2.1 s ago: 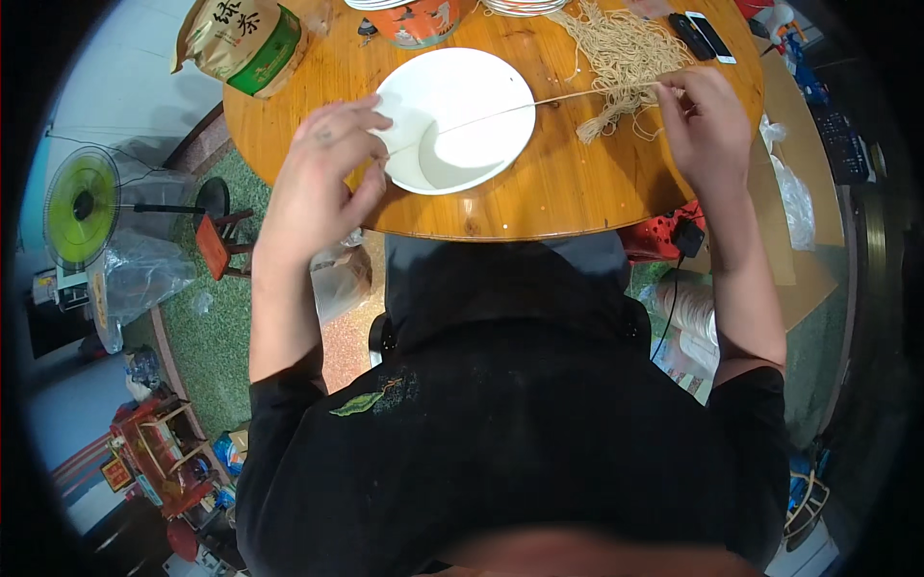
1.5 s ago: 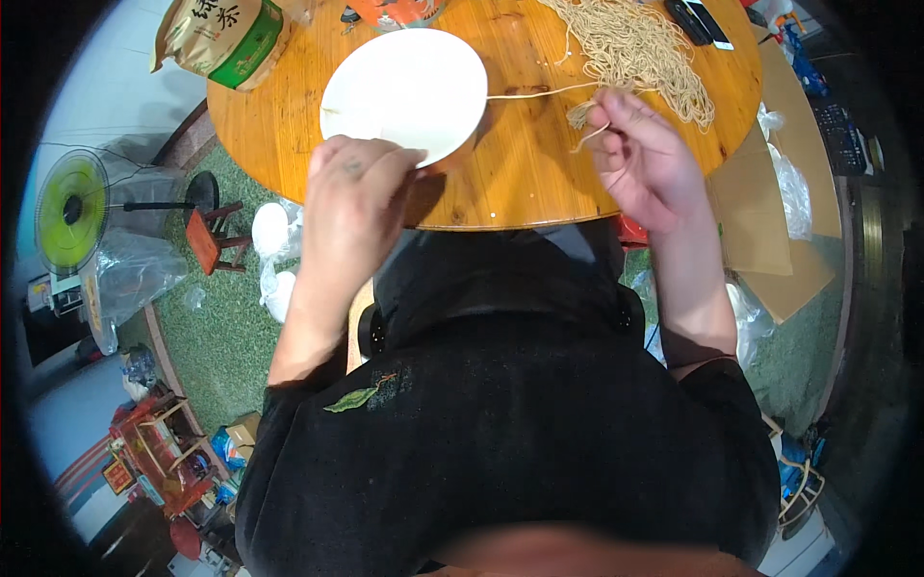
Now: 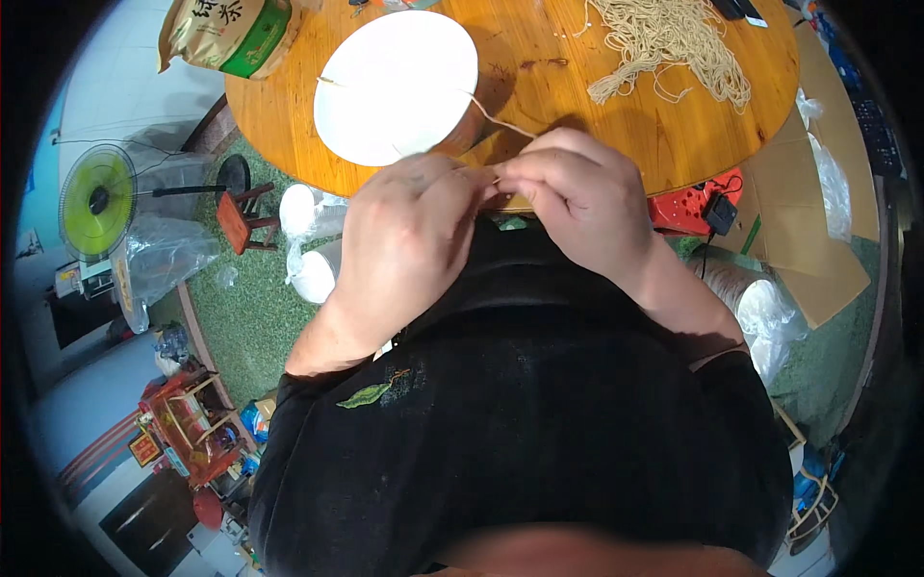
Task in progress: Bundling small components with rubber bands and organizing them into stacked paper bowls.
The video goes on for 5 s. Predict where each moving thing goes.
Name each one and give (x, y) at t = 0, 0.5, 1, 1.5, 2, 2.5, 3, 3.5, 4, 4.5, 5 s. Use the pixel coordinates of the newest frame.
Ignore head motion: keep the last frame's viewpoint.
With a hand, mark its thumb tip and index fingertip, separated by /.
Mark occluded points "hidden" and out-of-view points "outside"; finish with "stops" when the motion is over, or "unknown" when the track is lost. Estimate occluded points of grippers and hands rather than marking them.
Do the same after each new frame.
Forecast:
orange paper bowl with white inside: (399, 91) (406, 81) (415, 77) (423, 77) (424, 76) (423, 76) (425, 80) (432, 80) (432, 79) (439, 79) (423, 79)
beige piece of string: (502, 124) (505, 85) (485, 94) (491, 93) (494, 93) (492, 91) (497, 82) (505, 80) (523, 58) (499, 104) (520, 75)
left hand: (473, 196)/(479, 178) (469, 125)/(465, 91) (460, 119)/(466, 88) (458, 107)/(472, 89) (460, 108)/(471, 91) (459, 114)/(470, 97) (468, 111)/(472, 106) (482, 114)/(480, 105) (480, 96)/(482, 90) (484, 94)/(489, 95) (476, 101)/(465, 97)
right hand: (521, 173)/(515, 165) (537, 89)/(529, 90) (501, 123)/(509, 126) (499, 127)/(508, 125) (503, 128)/(511, 125) (499, 125)/(503, 126) (497, 121)/(499, 122) (499, 128)/(506, 125) (541, 93)/(559, 97) (537, 101)/(543, 114) (570, 88)/(567, 70)

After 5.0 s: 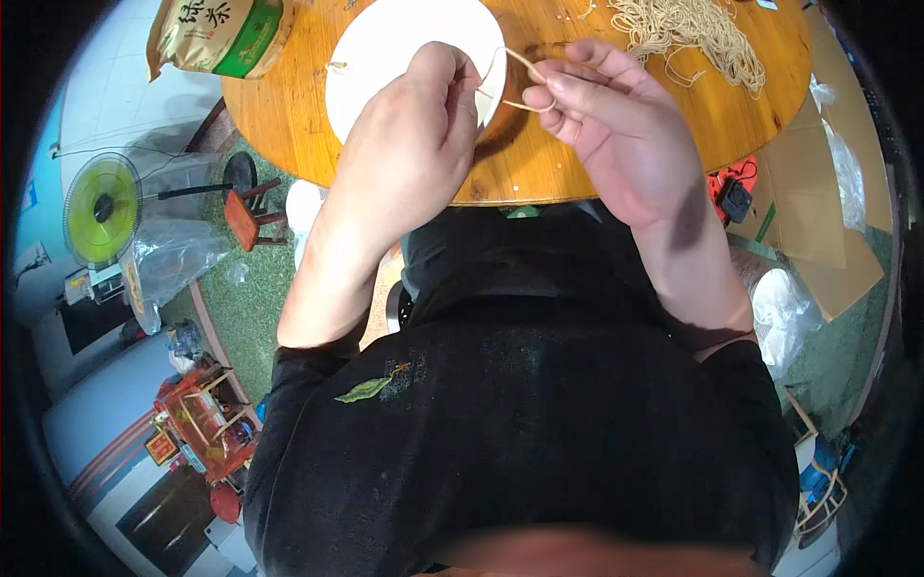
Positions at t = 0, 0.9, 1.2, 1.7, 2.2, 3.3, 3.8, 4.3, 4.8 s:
orange paper bowl with white inside: (416, 69) (423, 76) (422, 81) (423, 83) (423, 84) (438, 87) stops
beige piece of string: (520, 59) (511, 80) (531, 94) (526, 85) (518, 93) (532, 122) (518, 106) (516, 102) (513, 116)
left hand: (473, 90)/(462, 86) (500, 95)/(490, 86) (501, 107)/(501, 75) (496, 112)/(495, 87) (501, 113)/(491, 111) (503, 128)/(529, 109) (497, 119)/(499, 104) (490, 108)/(501, 95) (474, 95)/(474, 80)
right hand: (574, 71)/(571, 52) (513, 101)/(528, 89) (515, 98)/(536, 95) (540, 95)/(550, 85) (533, 107)/(555, 84) (550, 101)/(557, 93) (532, 124)/(523, 93) (541, 96)/(558, 100) (538, 135)/(540, 132)

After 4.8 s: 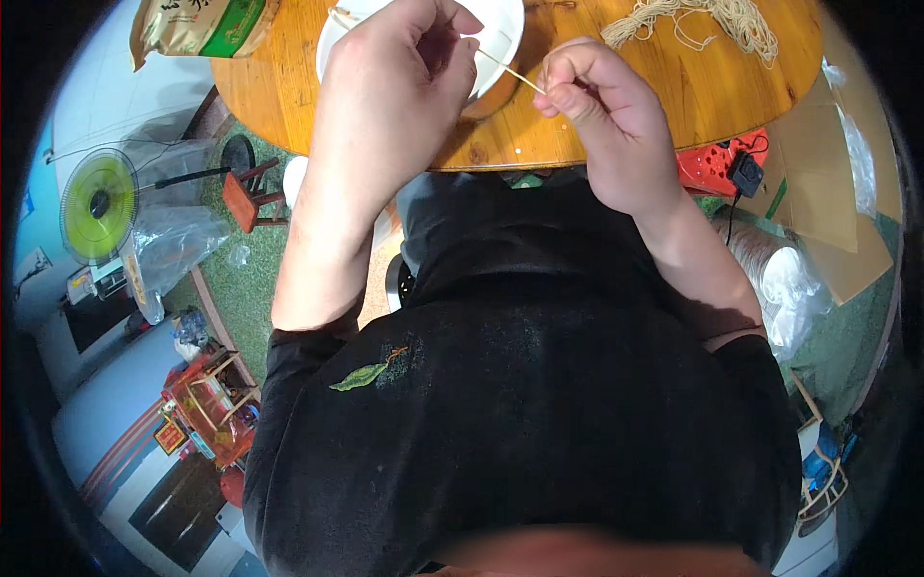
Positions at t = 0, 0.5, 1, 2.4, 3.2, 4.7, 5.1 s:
orange paper bowl with white inside: (422, 43) (418, 41) (427, 40) (459, 56) (447, 71) (467, 89) (467, 79)
beige piece of string: (513, 72) (500, 76) (508, 80) (491, 52) (567, 43) (569, 117) (572, 116)
left hand: (470, 52)/(469, 35) (475, 52)/(473, 34) (473, 51)/(476, 27) (456, 28)/outside (538, 84)/(563, 23) (562, 105)/(569, 98) (530, 83)/(525, 74)
right hand: (542, 93)/(543, 89) (522, 89)/(514, 78) (521, 90)/(521, 93) (531, 52)/(517, 59) (569, 88)/(563, 94) (560, 124)/(578, 125) (585, 146)/(604, 159)

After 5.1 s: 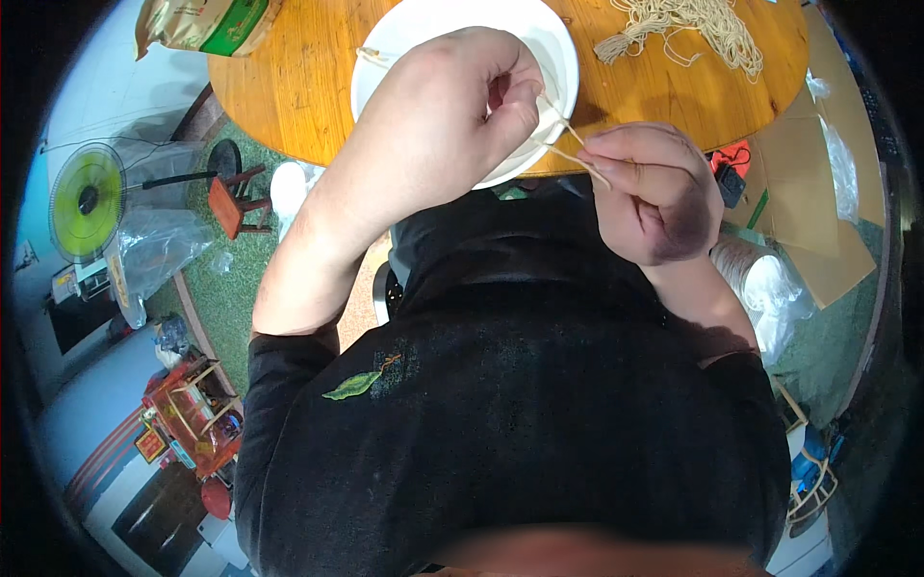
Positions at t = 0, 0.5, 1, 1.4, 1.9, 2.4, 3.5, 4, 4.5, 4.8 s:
orange paper bowl with white inside: (465, 89) (482, 100) (602, 17) hidden outside hidden hidden hidden hidden hidden
beige piece of string: (566, 127) (606, 113) (479, 4) hidden hidden hidden hidden hidden hidden hidden
orange paper bowl with white inside: hidden hidden hidden hidden hidden hidden hidden outside (425, 59) (425, 56)
left hand: (527, 95)/(522, 86) (555, 209)/(563, 124) (509, 67)/(476, 22) (499, 47)/outside (498, 95)/(480, 66) (498, 94)/(479, 65) (500, 93)/(481, 70) (485, 153)/(285, 58) (410, 160)/(304, 46) (408, 134)/(265, 56)
right hand: (577, 155)/(596, 166) (612, 122)/(629, 102) (642, 104)/(700, 26) unknown

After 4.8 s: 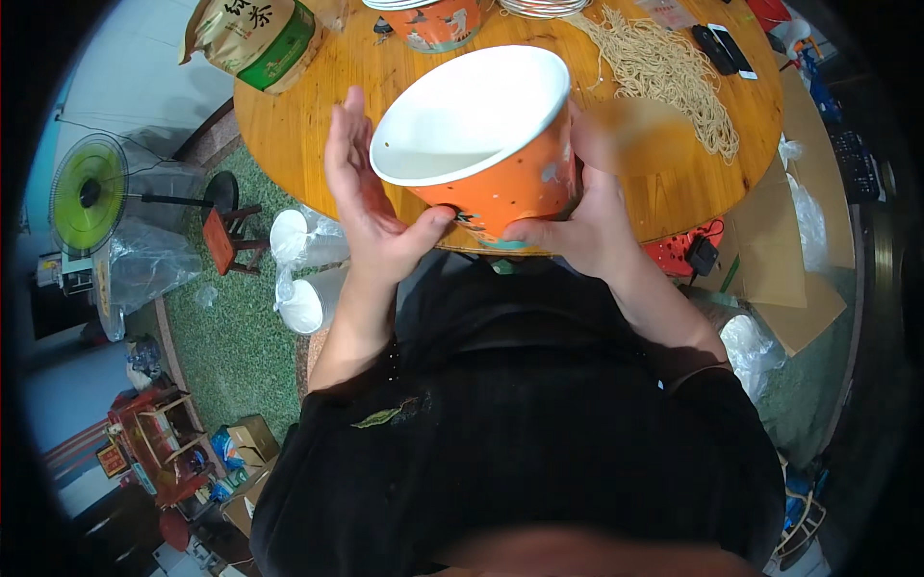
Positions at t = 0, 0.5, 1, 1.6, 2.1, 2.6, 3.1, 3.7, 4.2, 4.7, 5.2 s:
orange paper bowl with white inside: (482, 144) (482, 150) (488, 133) (470, 128) (448, 117) (446, 106) stops
beige piece of string: hidden hidden hidden hidden hidden hidden (594, 80) (611, 105) (594, 148) (517, 182) (545, 222)
left hand: (460, 209)/(334, 105) (439, 237)/(410, 201) (490, 181)/(471, 134) (495, 191)/(469, 170) (479, 180)/(480, 161) (477, 187)/(474, 155) (487, 206)/(489, 175) (531, 194)/(532, 160) (574, 171)/(567, 159) (351, 317)/(340, 279) (431, 293)/(407, 281)
right hand: (507, 239)/(560, 100) (530, 222)/(551, 93) (473, 222)/(550, 110) (479, 205)/(548, 118) (525, 194)/(540, 136) (650, 88)/(652, 84) (609, 78)/(608, 73) (617, 119)/(606, 111) (601, 165)/(589, 154) (632, 86)/(638, 84) (607, 125)/(604, 100)

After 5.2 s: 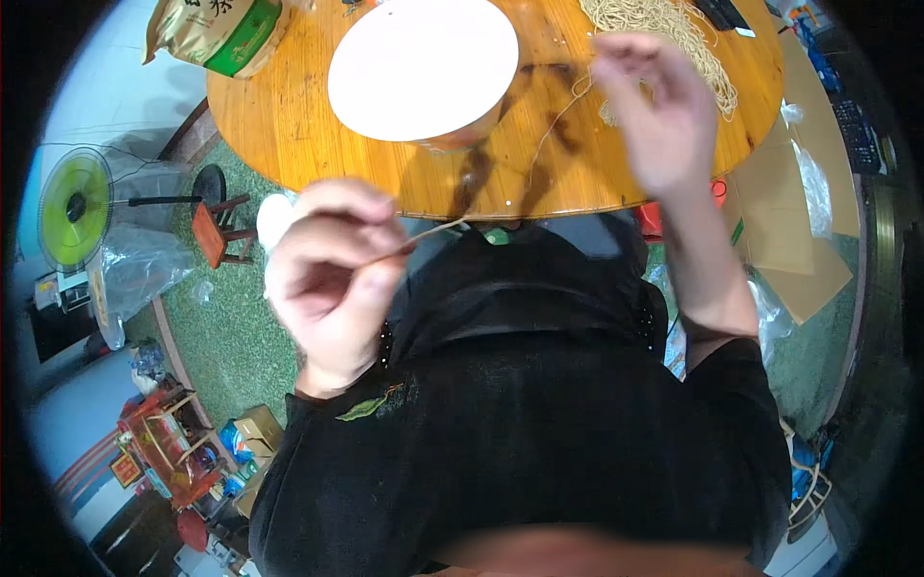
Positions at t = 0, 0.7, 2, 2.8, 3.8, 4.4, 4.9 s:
orange paper bowl with white inside: (424, 71) (424, 71) (424, 71) (428, 82) (433, 90) stops
beige piece of string: (528, 176) (553, 136) (564, 133) (561, 131) (561, 128) (507, 148) (507, 146)
left hand: (397, 267)/(370, 255) (471, 201)/(472, 195) (469, 187)/(490, 171) (454, 124)/(474, 107) (459, 129)/(471, 125) (472, 128)/(475, 116) (497, 158)/(503, 135)
right hand: (597, 73)/(591, 46) (498, 205)/(499, 194) (495, 193)/(487, 188) (486, 150)/(472, 149) (484, 146)/(474, 150) (504, 158)/(492, 157) (512, 154)/(507, 156)

